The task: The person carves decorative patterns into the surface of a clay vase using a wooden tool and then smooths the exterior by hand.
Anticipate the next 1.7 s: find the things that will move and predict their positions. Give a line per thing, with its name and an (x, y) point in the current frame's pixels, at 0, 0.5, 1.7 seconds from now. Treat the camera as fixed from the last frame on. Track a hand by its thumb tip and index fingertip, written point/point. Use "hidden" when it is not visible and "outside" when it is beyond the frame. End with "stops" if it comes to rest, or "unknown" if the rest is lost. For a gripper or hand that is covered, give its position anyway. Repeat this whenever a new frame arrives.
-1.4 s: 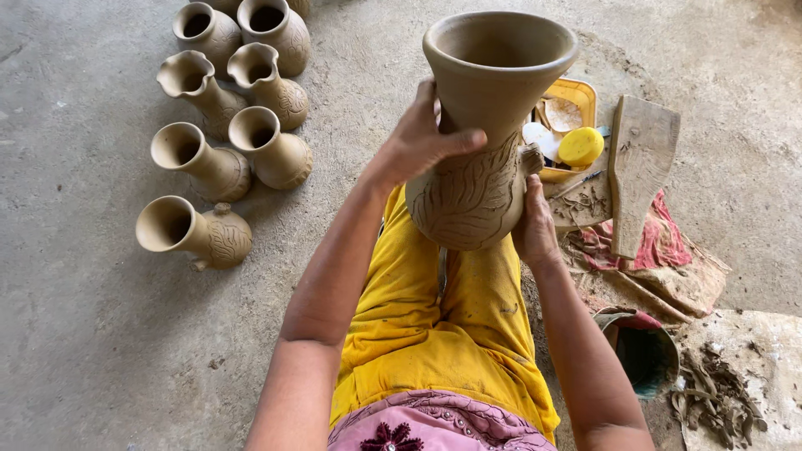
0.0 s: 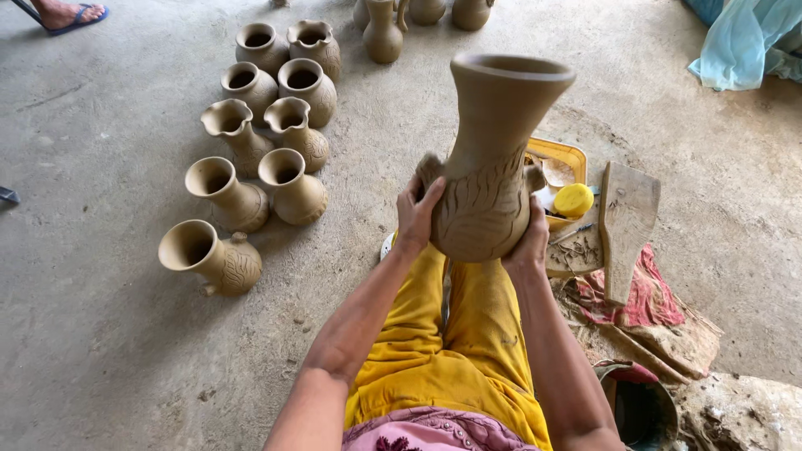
large carved clay vase: (491, 163) (490, 167) (462, 183)
left hand: (441, 183)/(438, 168) (439, 186)/(431, 165) (422, 220)/(405, 199)
right hand: (535, 203)/(512, 190) (535, 205)/(513, 193) (494, 216)/(474, 206)

